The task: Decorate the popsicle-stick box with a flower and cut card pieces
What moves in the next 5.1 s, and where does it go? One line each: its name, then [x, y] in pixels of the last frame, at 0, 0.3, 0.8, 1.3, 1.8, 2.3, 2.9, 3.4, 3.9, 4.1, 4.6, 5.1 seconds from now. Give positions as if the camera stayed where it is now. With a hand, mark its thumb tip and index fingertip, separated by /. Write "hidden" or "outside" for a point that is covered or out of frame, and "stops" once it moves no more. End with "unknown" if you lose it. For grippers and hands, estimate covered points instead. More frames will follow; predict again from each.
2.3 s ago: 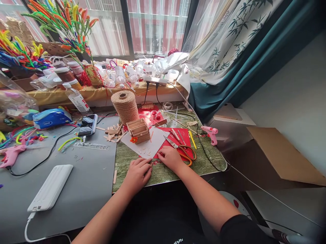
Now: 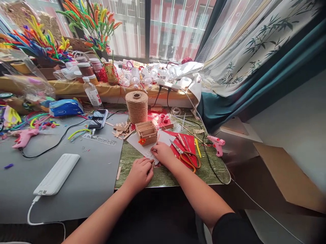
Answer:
small wooden stick piece: [153, 162] [152, 162] [151, 160] [147, 156] [146, 156] [149, 158] [147, 158] [148, 159] [148, 158] [148, 158] [148, 158] [150, 159]
left hand: [152, 168]/[154, 169] [151, 168]/[153, 170] [150, 166]/[150, 170] [146, 162]/[147, 165] [146, 162]/[146, 166] [150, 163]/[150, 168] [147, 162]/[148, 165] [146, 162]/[147, 166] [146, 162]/[146, 166] [146, 162]/[146, 166] [148, 164]/[148, 167] [151, 166]/[150, 170]
right hand: [152, 151]/[151, 151] [157, 150]/[156, 151] [162, 150]/[160, 151] [154, 171]/[152, 169] [160, 159]/[158, 158] [154, 172]/[151, 165] [155, 173]/[152, 171] [163, 168]/[160, 165] [158, 171]/[159, 172] [163, 163]/[162, 165] [164, 156]/[164, 154] [163, 159]/[162, 160]

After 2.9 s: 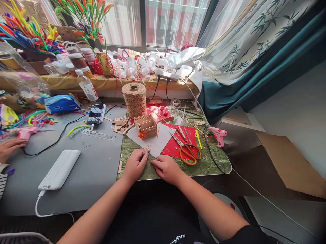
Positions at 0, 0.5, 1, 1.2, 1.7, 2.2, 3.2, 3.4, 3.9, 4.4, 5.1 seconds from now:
orange-handled scissors: [185, 148] [185, 148] [185, 148] [185, 148] [185, 148] [185, 148] [185, 148] [185, 148] [182, 147] [191, 146] [162, 176]
small wooden stick piece: [147, 151] [148, 152] [148, 152] [148, 151] [147, 151] [151, 153] [154, 161] [154, 157] [150, 153] [145, 155] [144, 149]
left hand: [147, 155]/[148, 159] [146, 155]/[147, 159] [146, 155]/[147, 159] [146, 155]/[147, 159] [148, 157]/[149, 160] [151, 160]/[151, 163] [152, 165]/[152, 168] [149, 160]/[150, 163] [146, 157]/[146, 159] [141, 154]/[142, 160] [141, 148]/[137, 155]
right hand: [156, 166]/[152, 164] [164, 161]/[160, 158] [159, 163]/[159, 164] [163, 156]/[162, 158] [164, 149]/[164, 147] [163, 152]/[163, 153] [155, 162]/[154, 161] [160, 158]/[158, 157] [188, 155]/[186, 146] [190, 152]/[192, 144] [168, 183]/[156, 182]

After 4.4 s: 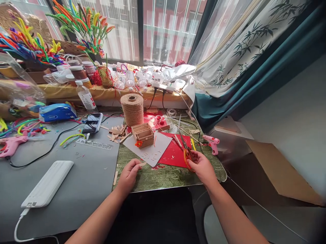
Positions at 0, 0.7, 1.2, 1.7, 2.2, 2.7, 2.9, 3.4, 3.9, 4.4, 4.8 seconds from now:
orange-handled scissors: [187, 154] [161, 185] [164, 190] [158, 188] [154, 187] [154, 185] [155, 185] [155, 190] [158, 185] stops
small wooden stick piece: [143, 164] [142, 158] [146, 159] [147, 161] [146, 166] [147, 166] [147, 164] [145, 165] [147, 160] [150, 162] [151, 165]
left hand: [138, 163]/[140, 169] [138, 156]/[134, 164] [145, 160]/[141, 166] [146, 161]/[141, 166] [146, 163]/[140, 168] [146, 162]/[141, 169] [147, 160]/[142, 167] [145, 162]/[142, 169] [146, 158]/[147, 165] [148, 159]/[148, 167] [149, 161]/[149, 169]
right hand: [186, 160]/[189, 152] [166, 192]/[154, 192] [156, 206]/[152, 194] [161, 213]/[149, 195] [155, 211]/[148, 197] [153, 206]/[150, 194] [151, 203]/[150, 193] [147, 206]/[151, 194] [154, 199]/[157, 188] [153, 204]/[154, 192] [151, 204]/[153, 194]

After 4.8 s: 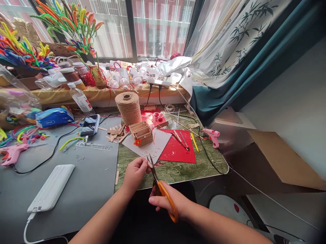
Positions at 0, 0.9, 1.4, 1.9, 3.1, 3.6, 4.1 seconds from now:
orange-handled scissors: [159, 185] [161, 186] [160, 185] [161, 181] [153, 175] stops
small wooden stick piece: [150, 164] [151, 164] [151, 165] [151, 161] [146, 155] stops
left hand: [148, 160]/[148, 168] [147, 161]/[150, 169] [148, 162]/[150, 170] [149, 158]/[150, 166] [145, 153]/[142, 161] [145, 154]/[142, 161] [143, 154]/[142, 161]
right hand: [152, 203]/[153, 192] [160, 205]/[152, 190] [159, 206]/[153, 193] [159, 196]/[156, 189] [147, 178]/[147, 183] [148, 181]/[147, 183] [148, 179]/[151, 184]

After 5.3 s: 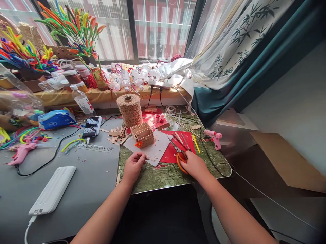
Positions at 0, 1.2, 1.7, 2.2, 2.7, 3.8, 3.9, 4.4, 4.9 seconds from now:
orange-handled scissors: [180, 153] [168, 186] [159, 180] [160, 176] [162, 173] [161, 175] [161, 175] [160, 176] [157, 174]
left hand: [145, 155]/[145, 157] [146, 156]/[145, 157] [147, 157]/[145, 160] stops
right hand: [181, 160]/[185, 159] [173, 194]/[158, 192] [159, 179]/[152, 187] [157, 173]/[156, 184] [156, 177]/[163, 182] [155, 181]/[160, 180] [155, 178]/[160, 180] [153, 178]/[156, 184] [152, 175]/[154, 183]

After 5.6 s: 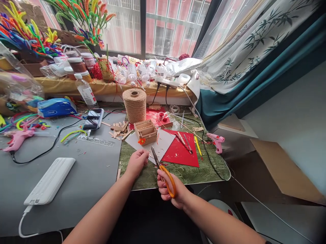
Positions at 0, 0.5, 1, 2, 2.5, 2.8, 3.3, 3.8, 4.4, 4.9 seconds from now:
orange-handled scissors: [162, 169] [169, 176] [162, 177] [159, 178] [158, 177] [159, 177] [157, 177] [157, 176] [158, 180] [159, 179]
left hand: [149, 152]/[146, 158] [150, 153]/[150, 158] [152, 157]/[150, 163] [149, 156]/[146, 163] [149, 156]/[147, 163] [150, 155]/[149, 162] [150, 154]/[148, 162] [150, 154]/[146, 162] [152, 158]/[149, 165] [152, 158]/[150, 164]
right hand: [158, 169]/[159, 178] [171, 170]/[164, 183] [159, 175]/[157, 185] [156, 176]/[154, 186] [154, 177]/[155, 185] [154, 175]/[156, 184] [152, 176]/[155, 184] [152, 175]/[154, 184] [150, 179]/[151, 188] [152, 184]/[152, 187]

